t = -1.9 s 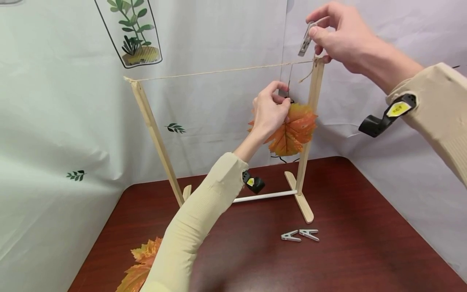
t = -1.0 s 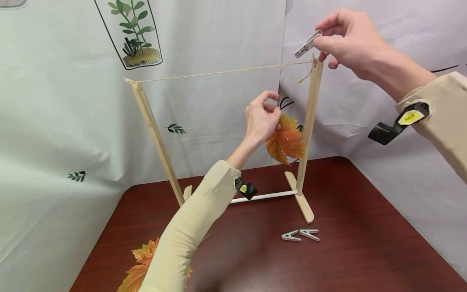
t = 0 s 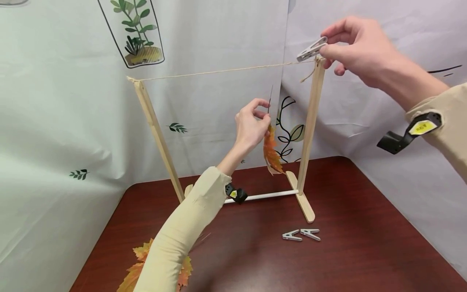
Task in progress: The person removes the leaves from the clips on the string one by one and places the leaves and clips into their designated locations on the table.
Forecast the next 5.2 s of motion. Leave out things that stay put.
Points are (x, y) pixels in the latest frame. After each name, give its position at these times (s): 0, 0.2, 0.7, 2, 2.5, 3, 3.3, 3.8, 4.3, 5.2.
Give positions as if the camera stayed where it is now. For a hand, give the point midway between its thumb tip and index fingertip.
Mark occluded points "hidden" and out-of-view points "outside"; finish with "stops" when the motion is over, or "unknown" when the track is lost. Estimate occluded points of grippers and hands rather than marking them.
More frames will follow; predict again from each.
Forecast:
orange maple leaf: (271, 148) (270, 149) (266, 154) (250, 172) (244, 176) (240, 180) (238, 183) (232, 187) (227, 191) (220, 199)
white clothespin: (312, 50) (313, 53) (316, 60) (315, 81) (315, 90) (314, 99) (313, 105) (312, 114) (312, 122) (309, 139)
left hand: (267, 110) (266, 109) (261, 114) (247, 131) (241, 137) (237, 142) (233, 144) (230, 148) (227, 152) (222, 160)
right hand: (320, 42) (321, 46) (324, 55) (326, 77) (325, 88) (324, 97) (323, 103) (322, 112) (322, 121) (320, 140)

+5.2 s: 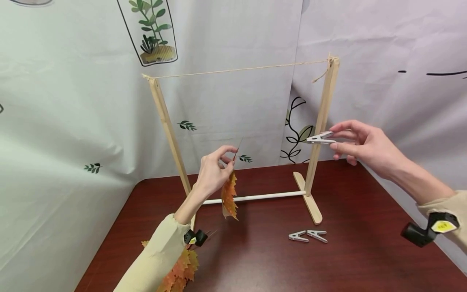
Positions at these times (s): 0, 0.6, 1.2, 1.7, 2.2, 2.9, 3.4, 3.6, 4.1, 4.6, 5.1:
orange maple leaf: (229, 196) (226, 201) (221, 206) (215, 212) (208, 218) (199, 226) (191, 232) (187, 235) (181, 241) (178, 245) (173, 249)
white clothespin: (320, 139) (322, 148) (322, 157) (320, 165) (318, 174) (316, 186) (315, 191) (314, 193) (313, 199) (312, 206) (312, 210)
left hand: (231, 158) (229, 163) (225, 169) (220, 175) (215, 181) (205, 189) (199, 194) (196, 195) (191, 198) (185, 203) (182, 207)
right hand: (331, 139) (331, 150) (333, 159) (331, 168) (327, 177) (325, 188) (325, 193) (324, 196) (322, 202) (322, 208) (320, 214)

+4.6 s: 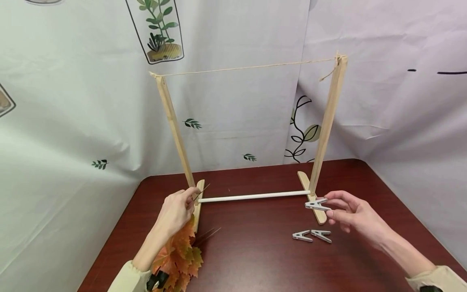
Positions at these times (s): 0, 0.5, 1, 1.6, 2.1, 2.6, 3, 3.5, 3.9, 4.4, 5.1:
orange maple leaf: (182, 241) (178, 245) (175, 247) (172, 251) (170, 254) (172, 256) stops
white clothespin: (317, 205) (316, 210) (315, 215) (311, 219) (310, 225) (309, 230) (309, 234) (309, 240) (309, 243) stops
left hand: (190, 200) (186, 204) (184, 207) (182, 212) (182, 214) (186, 216) (188, 219) (190, 221) (192, 222) (193, 224) (194, 228)
right hand: (327, 208) (325, 214) (324, 219) (320, 224) (318, 229) (317, 234) (316, 238) (316, 245) (316, 248) stops

